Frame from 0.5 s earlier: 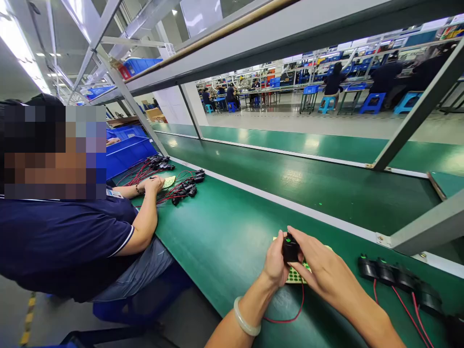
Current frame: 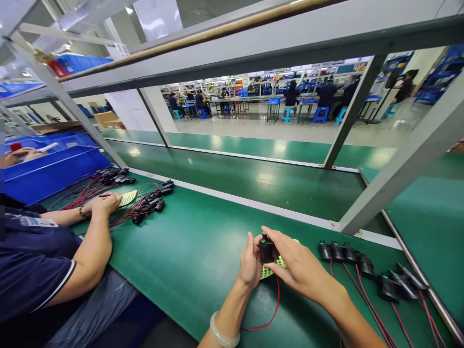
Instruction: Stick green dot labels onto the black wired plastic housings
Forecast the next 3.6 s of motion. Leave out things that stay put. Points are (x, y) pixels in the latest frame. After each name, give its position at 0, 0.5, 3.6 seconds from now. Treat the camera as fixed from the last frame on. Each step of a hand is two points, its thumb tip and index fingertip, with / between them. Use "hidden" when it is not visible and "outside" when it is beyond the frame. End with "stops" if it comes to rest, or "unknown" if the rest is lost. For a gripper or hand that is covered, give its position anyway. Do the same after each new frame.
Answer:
black wired plastic housing: (267, 250) (410, 295) hidden
left hand: (253, 232)/(272, 238) (302, 279)/(301, 267) outside
right hand: (271, 259)/(262, 229) (410, 308)/(418, 249) unknown

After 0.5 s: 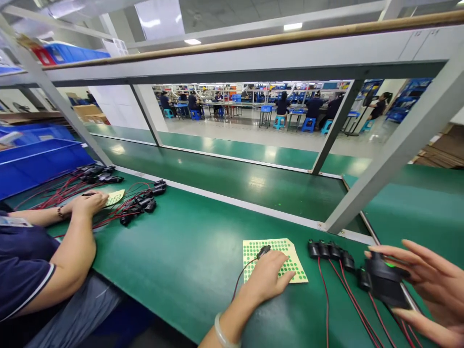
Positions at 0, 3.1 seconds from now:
left hand: (295, 275)/(293, 264) outside

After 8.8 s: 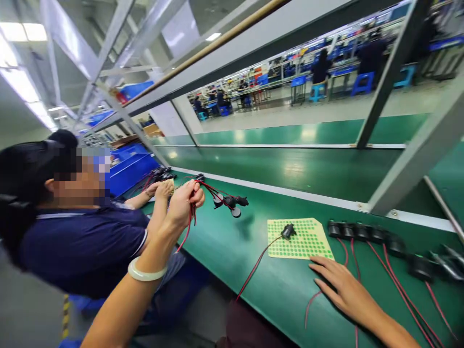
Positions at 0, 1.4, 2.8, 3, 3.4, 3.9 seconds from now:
bunch of black wired housings: (229, 203) (249, 210) stops
black wired plastic housing: hidden (230, 238) (192, 210) (243, 216) (313, 251) (311, 249)
left hand: (199, 181)/(197, 193) (239, 238)/(231, 236) (217, 219)/(198, 193) (255, 231)/(243, 199) (321, 267)/(318, 241) (322, 267)/(313, 246)
right hand: (316, 281)/(308, 267) (317, 280)/(308, 264) (321, 234)/(314, 235) stops

